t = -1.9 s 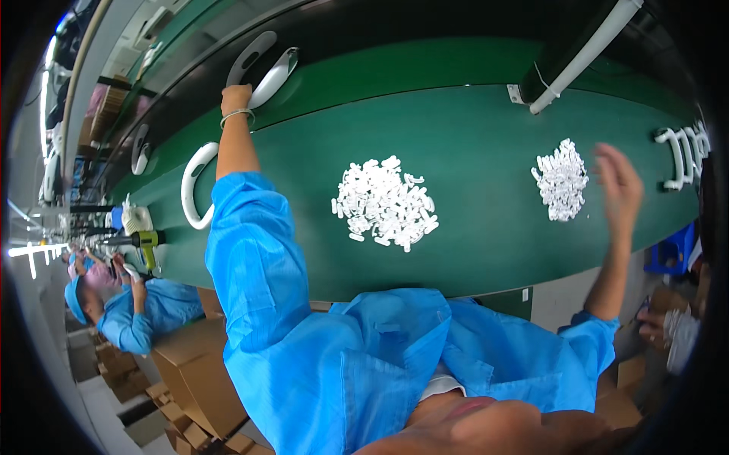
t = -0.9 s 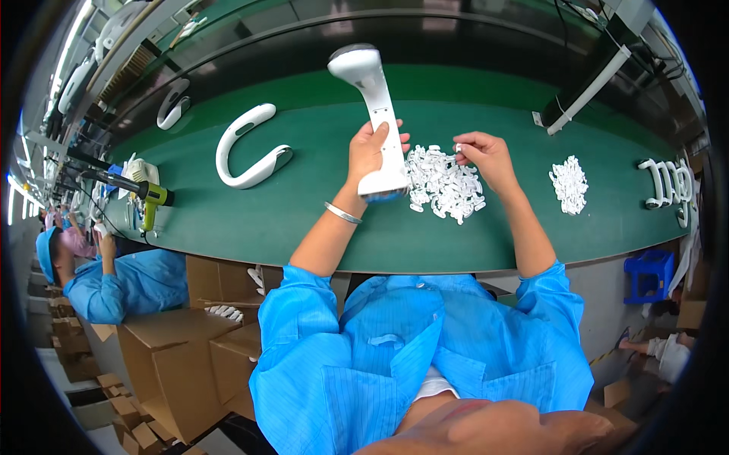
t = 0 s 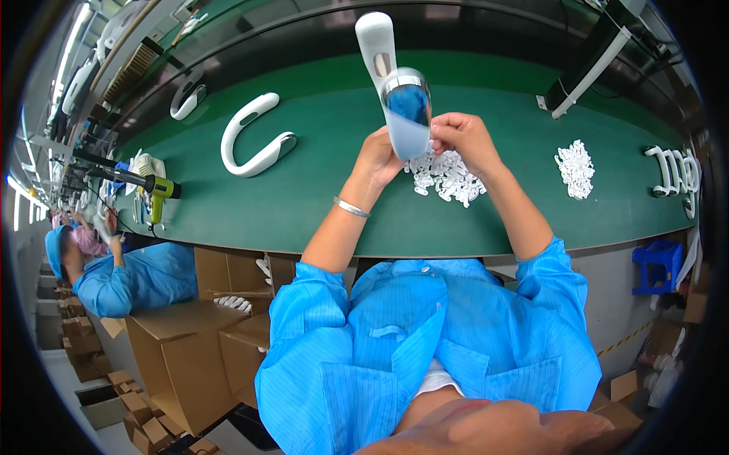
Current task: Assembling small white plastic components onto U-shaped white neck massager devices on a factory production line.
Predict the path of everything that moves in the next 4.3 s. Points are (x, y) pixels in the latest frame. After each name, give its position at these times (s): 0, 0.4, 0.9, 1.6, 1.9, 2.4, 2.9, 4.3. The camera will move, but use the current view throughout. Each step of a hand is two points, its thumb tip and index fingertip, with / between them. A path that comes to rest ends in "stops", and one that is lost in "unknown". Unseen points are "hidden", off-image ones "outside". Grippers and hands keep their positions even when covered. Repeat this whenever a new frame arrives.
white U-shaped neck massager: (393, 108) (389, 121) (406, 150) (417, 126) (423, 130) (430, 153) (438, 153) (494, 150)
left hand: (401, 120)/(414, 119) (399, 140)/(400, 119) (413, 156)/(404, 125) (424, 162)/(420, 133) (426, 159)/(424, 136) (436, 166)/(431, 144) (443, 133)/(446, 132) (503, 152)/(502, 127)
right hand: (435, 129)/(428, 128) (435, 121)/(431, 123) (433, 146)/(426, 136) (432, 161)/(427, 155) (442, 158)/(444, 143) (442, 160)/(432, 141) (561, 150)/(565, 139) (515, 145)/(518, 133)

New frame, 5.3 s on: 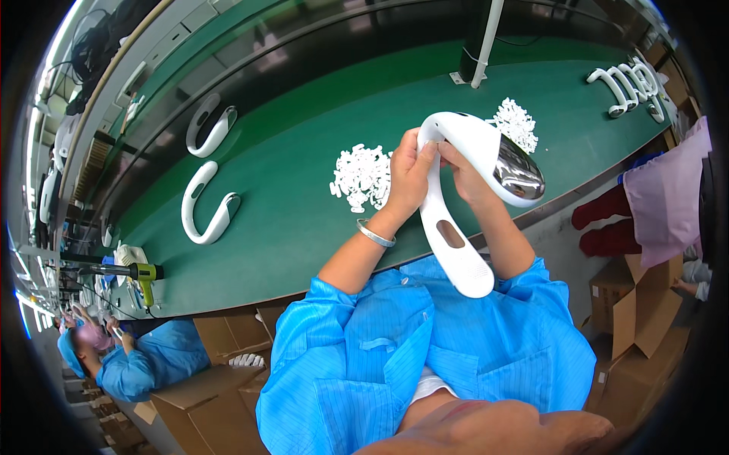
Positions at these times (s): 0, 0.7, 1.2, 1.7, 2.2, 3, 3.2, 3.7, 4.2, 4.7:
white U-shaped neck massager: (433, 148) (556, 108) (602, 108) (600, 96) stops
white U-shaped neck massager: (211, 139) (211, 139) (211, 139) (238, 135) (275, 124) (405, 150) (383, 160) (393, 139) (401, 164) (405, 175)
small white plastic cap: hidden hidden hidden hidden hidden (428, 119) (427, 124) (405, 142) hidden hidden
left hand: (435, 141)/(438, 134) (504, 102)/(498, 89) (284, 108)/(276, 104) (220, 129)/(214, 136) (278, 125)/(279, 123) (407, 141)/(416, 142) (396, 141)/(406, 142) (403, 149)/(399, 140) (402, 157)/(402, 142) (405, 162)/(406, 147)
right hand: (448, 149)/(453, 130) (551, 122)/(552, 118) (612, 129)/(611, 140) (561, 117)/(559, 112) (506, 109)/(506, 108) (436, 120)/(430, 115) (432, 124)/(427, 121) (414, 143)/(409, 134) (414, 155)/(410, 151) (420, 165)/(412, 144)

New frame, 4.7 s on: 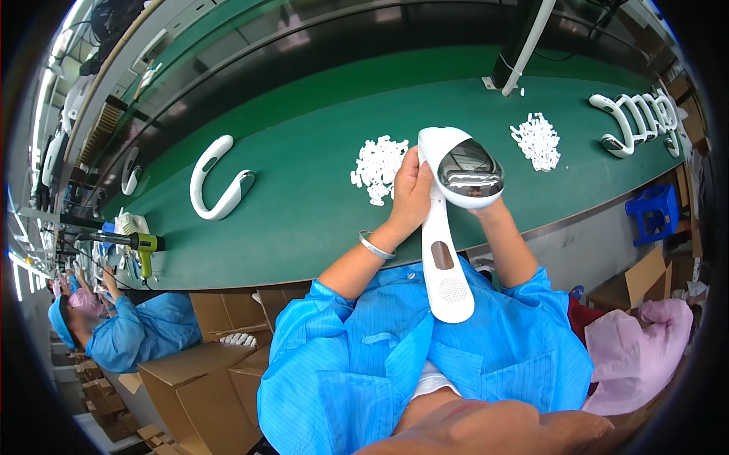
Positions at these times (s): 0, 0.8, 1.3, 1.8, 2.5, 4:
white U-shaped neck massager: (434, 176) (356, 149) (370, 157) (395, 177) (401, 146) (490, 110)
left hand: (435, 163)/(437, 148) (365, 152)/(363, 144) (367, 143)/(374, 142) (395, 151)/(394, 142) (404, 163)/(408, 139) (496, 139)/(496, 122)
right hand: (450, 169)/(443, 146) (438, 153)/(432, 140) (420, 155)/(416, 155) (407, 171)/(402, 166) (414, 167)/(409, 154) (500, 189)/(482, 186)

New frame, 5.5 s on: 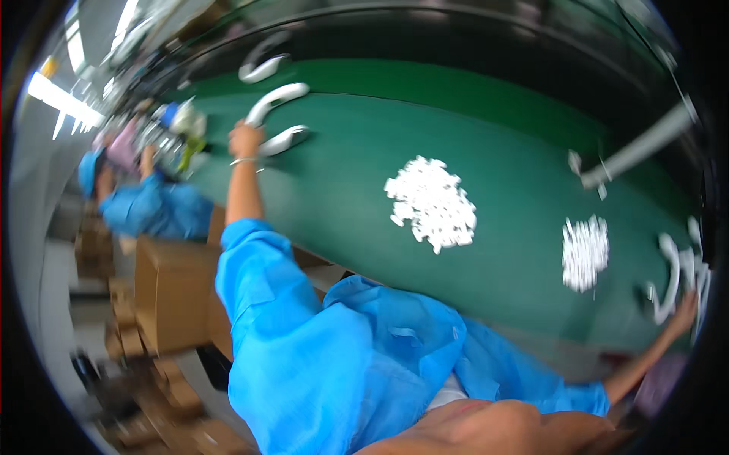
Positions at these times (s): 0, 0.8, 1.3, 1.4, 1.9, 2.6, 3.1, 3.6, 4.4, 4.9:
white U-shaped neck massager: (252, 119) (225, 138) stops
white U-shaped neck massager: (259, 72) (252, 80) (273, 62) (272, 61) (393, 135) (399, 168) (387, 192) (389, 211) (399, 194) (373, 170)
small white plastic cap: hidden hidden (586, 226) (597, 224) (515, 190) (450, 172) (414, 174) (421, 185) hidden hidden
left hand: (258, 129)/(244, 126) (251, 80)/(245, 82) (265, 68)/(271, 69) (273, 63)/(280, 63) (405, 166)/(416, 133) (424, 173)/(431, 161) (419, 182)/(420, 156) (416, 192)/(426, 173) (422, 174)/(436, 175) (400, 164)/(406, 148)
right hand: (690, 285)/(694, 282) (563, 222)/(564, 216) (583, 233)/(588, 227) (594, 229)/(594, 224) (522, 193)/(520, 178) (460, 174)/(460, 168) (422, 182)/(422, 174) (434, 193)/(440, 180) (435, 179)/(441, 163) (474, 195)/(479, 191)

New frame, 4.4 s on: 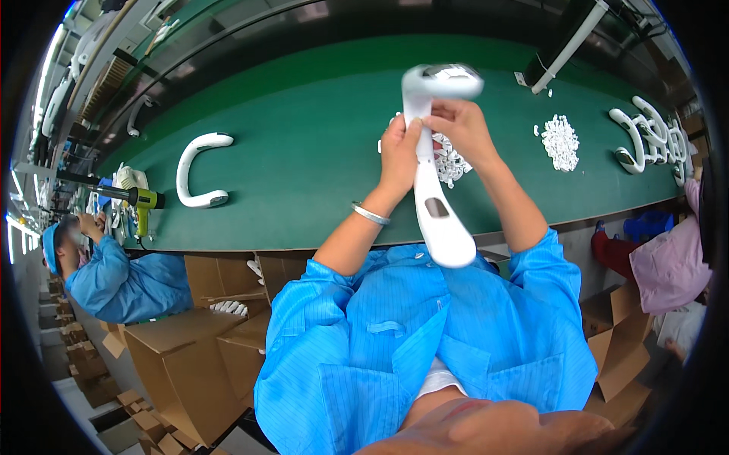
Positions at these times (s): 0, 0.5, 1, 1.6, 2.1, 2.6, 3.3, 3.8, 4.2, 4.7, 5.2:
white U-shaped neck massager: (183, 171) (183, 171) (183, 171) (183, 171) (183, 171) (183, 171) (183, 171) (183, 171) (183, 171) (183, 176) (271, 128)
white U-shaped neck massager: (420, 131) (388, 120) (424, 144) (437, 146) (456, 142) (461, 125) (663, 137) (652, 129) (645, 120) stops
left hand: (416, 120)/(426, 119) (388, 122)/(385, 109) (421, 125)/(425, 111) (439, 158)/(431, 116) (457, 168)/(460, 123) (464, 146)/(465, 110) (511, 84)/(509, 63) (260, 136)/(250, 123) (198, 195)/(184, 198) (194, 180)/(183, 182) (276, 125)/(279, 123)
right hand: (427, 122)/(424, 109) (453, 135)/(456, 130) (438, 147)/(436, 136) (454, 143)/(458, 141) (458, 152)/(459, 132) (488, 146)/(484, 131) (652, 150)/(645, 154) (645, 143)/(660, 168) (545, 133)/(541, 115) (548, 132)/(544, 124) (430, 89)/(421, 86)

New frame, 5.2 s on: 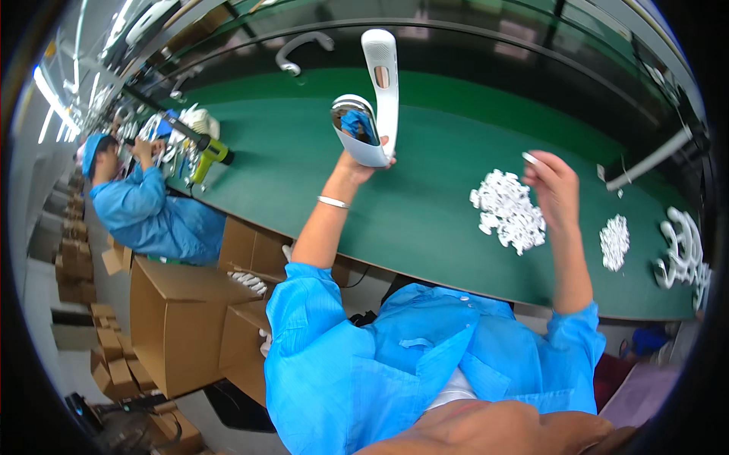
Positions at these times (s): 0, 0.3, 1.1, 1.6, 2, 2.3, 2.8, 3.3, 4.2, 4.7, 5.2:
white U-shaped neck massager: (383, 136) (477, 155) (511, 182) (529, 205) (536, 224) (536, 232) (521, 201) (504, 175) (534, 190) (526, 194) (524, 189)
small white plastic cap: (530, 158) (514, 149) (519, 176) (526, 192) hidden hidden hidden hidden hidden hidden hidden
left hand: (384, 134)/(386, 133) (480, 154)/(479, 154) (507, 177)/(505, 157) (526, 199)/(529, 175) (531, 202)/(537, 188) (530, 202)/(538, 197) (516, 163)/(523, 174) (502, 164)/(497, 151) (522, 178)/(532, 181) (519, 181)/(529, 183) (520, 181)/(527, 178)
right hand: (538, 161)/(530, 154) (522, 154)/(515, 151) (528, 180)/(524, 177) (532, 200)/(530, 190) (551, 215)/(553, 203) (550, 215)/(552, 197) (550, 178)/(545, 168) (542, 207)/(539, 203) (538, 200)/(534, 195) (533, 199)/(530, 197) (532, 213)/(527, 191)

